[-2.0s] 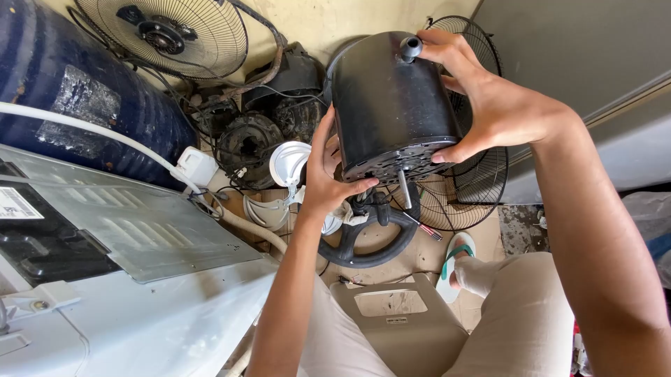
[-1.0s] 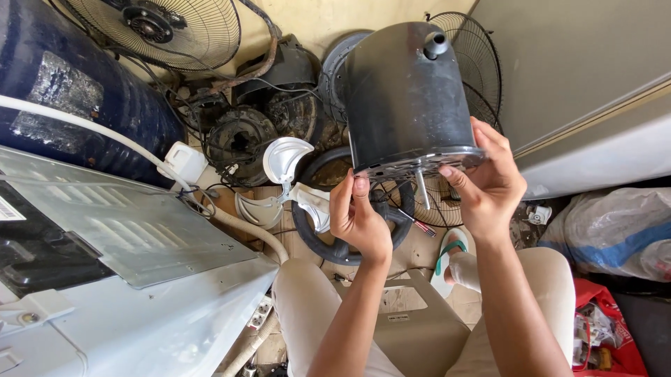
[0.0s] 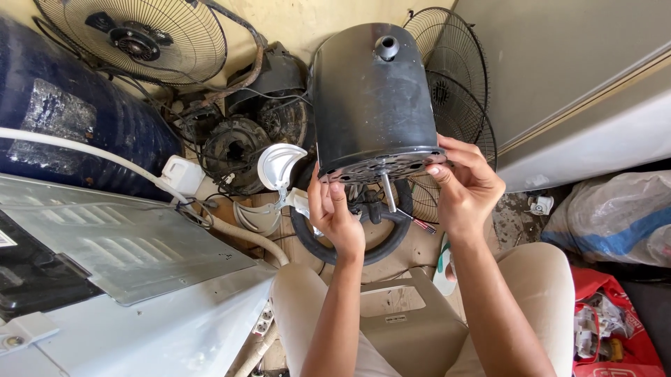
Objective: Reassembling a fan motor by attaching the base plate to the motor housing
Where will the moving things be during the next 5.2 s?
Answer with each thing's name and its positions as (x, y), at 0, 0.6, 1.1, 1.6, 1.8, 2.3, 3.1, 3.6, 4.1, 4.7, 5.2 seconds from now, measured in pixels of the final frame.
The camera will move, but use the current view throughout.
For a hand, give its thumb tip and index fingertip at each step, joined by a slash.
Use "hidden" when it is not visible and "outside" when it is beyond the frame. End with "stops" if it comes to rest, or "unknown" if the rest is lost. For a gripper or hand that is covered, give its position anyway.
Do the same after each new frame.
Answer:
black perforated round plate: (382, 167) (381, 182) (382, 190) (382, 213) (385, 212) (388, 207) (381, 175) (379, 172) (385, 179) (383, 170) (385, 171)
left hand: (334, 185)/(314, 167) (321, 193)/(315, 191) (327, 192)/(312, 186) (326, 214)/(313, 214) (330, 211)/(318, 210) (333, 194)/(326, 197) (325, 195)/(317, 192) (321, 195)/(312, 192) (328, 203)/(321, 198) (326, 194)/(317, 186) (329, 195)/(317, 184)
right hand: (430, 163)/(440, 153) (436, 184)/(443, 183) (434, 193)/(443, 189) (445, 222)/(449, 214) (447, 225)/(450, 217) (442, 217)/(458, 202) (448, 165)/(449, 159) (436, 166)/(446, 153) (444, 168)/(450, 158) (442, 160)/(448, 152) (441, 159)/(447, 153)

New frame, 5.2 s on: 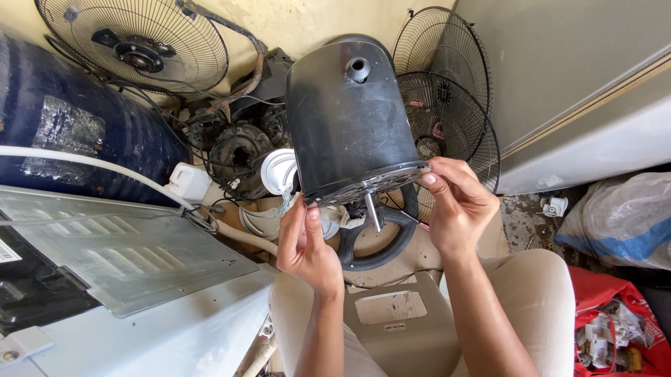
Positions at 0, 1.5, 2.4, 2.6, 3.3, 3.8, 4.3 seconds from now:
black perforated round plate: (368, 185) (364, 181) (362, 176) (363, 177) (364, 172) stops
left hand: (312, 210)/(299, 200) (315, 199)/(298, 189) (316, 194)/(295, 185) (316, 195)/(295, 187) (316, 195)/(294, 187) (314, 200)/(301, 189) (316, 195)/(308, 197)
right hand: (425, 172)/(431, 166) (422, 170)/(426, 162) (412, 162)/(422, 146) (412, 163)/(421, 148) (415, 163)/(419, 155) (417, 152)/(420, 145) (422, 150)/(423, 141)

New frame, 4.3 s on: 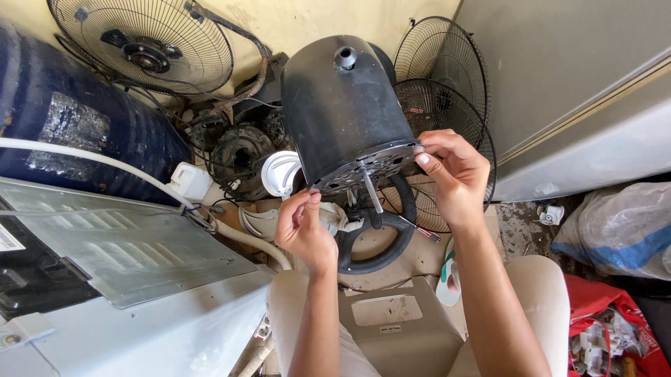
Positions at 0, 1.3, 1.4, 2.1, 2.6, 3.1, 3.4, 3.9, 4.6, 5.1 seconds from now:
right hand: (418, 151)/(420, 143) (409, 153)/(415, 140) (408, 155)/(414, 144) (414, 154)/(416, 148) (417, 152)/(416, 146) (414, 147)/(415, 140) (413, 151)/(413, 142) (411, 149)/(412, 119) (415, 152)/(413, 128) (420, 146)/(412, 138)

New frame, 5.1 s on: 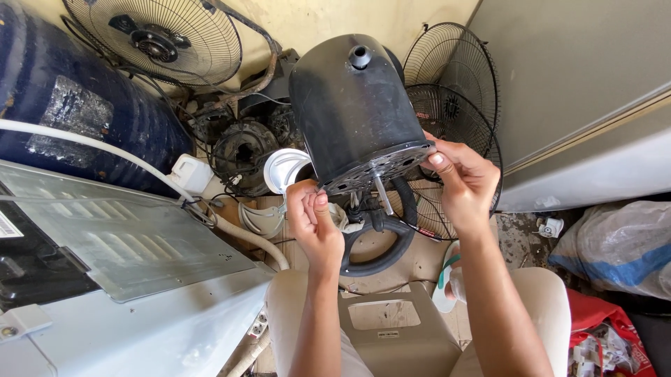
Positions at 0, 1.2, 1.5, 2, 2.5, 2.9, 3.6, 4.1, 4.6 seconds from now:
black perforated round plate: (376, 171) (375, 174) (375, 170) (378, 177) (377, 175) (376, 185) stops
black fan motor housing: (355, 104) (360, 107) (361, 102) (361, 109) (364, 106) (364, 113) stops
left hand: (317, 193)/(320, 188) (314, 196)/(305, 168) (314, 191)/(309, 166) (316, 209)/(308, 171) (317, 196)/(310, 175) (313, 205)/(307, 174) (312, 192)/(322, 158) (366, 198)/(326, 160) (375, 182)/(356, 128)
right hand: (435, 154)/(428, 145) (440, 159)/(427, 142) (441, 156)/(431, 142) (442, 158)/(431, 144) (442, 167)/(447, 142) (439, 174)/(432, 158) (437, 184)/(431, 155) (429, 172)/(427, 153) (420, 177)/(432, 153)

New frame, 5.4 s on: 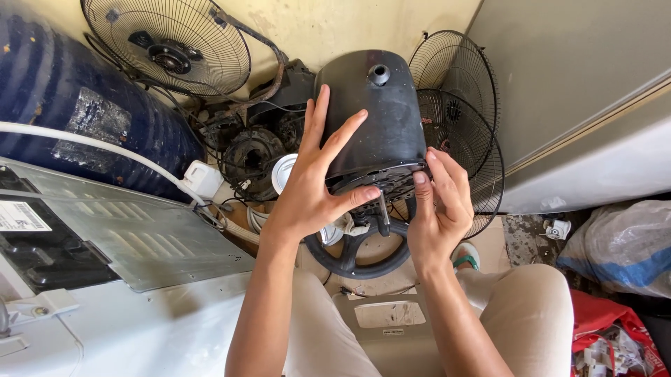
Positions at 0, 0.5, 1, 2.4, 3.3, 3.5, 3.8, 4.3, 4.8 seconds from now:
left hand: (379, 189)/(365, 113) (375, 182)/(371, 126) (291, 139)/(304, 103) (309, 116)/(343, 110) (311, 108)/(338, 105) (312, 107)/(333, 100) (310, 104)/(327, 100) (313, 105)/(332, 93) (313, 104)/(320, 96)
right hand: (420, 173)/(428, 157) (427, 178)/(439, 163) (428, 170)/(437, 153) (367, 198)/(430, 154) (390, 172)/(399, 154) (404, 164)/(405, 161) (407, 157)/(415, 146) (400, 165)/(420, 138) (373, 168)/(428, 130)

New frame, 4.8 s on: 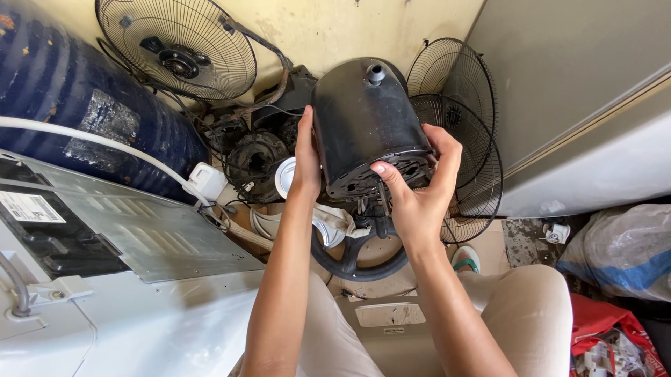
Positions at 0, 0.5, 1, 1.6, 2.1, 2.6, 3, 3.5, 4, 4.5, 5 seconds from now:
left hand: (318, 102)/(325, 96) (328, 198)/(304, 98) (353, 198)/(307, 100) (353, 198)/(308, 105) (346, 199)/(310, 104) (348, 197)/(310, 103) (350, 196)/(310, 101) (348, 194)/(312, 100) (351, 193)/(314, 100) stops
right hand: (375, 162)/(426, 126) (375, 161)/(423, 116) (376, 162)/(419, 112) (465, 120)/(409, 110) (400, 203)/(416, 126) (394, 199)/(400, 176) (397, 190)/(403, 183) (384, 192)/(391, 174) (353, 198)/(430, 168) (350, 190)/(435, 176) (372, 203)/(363, 181)

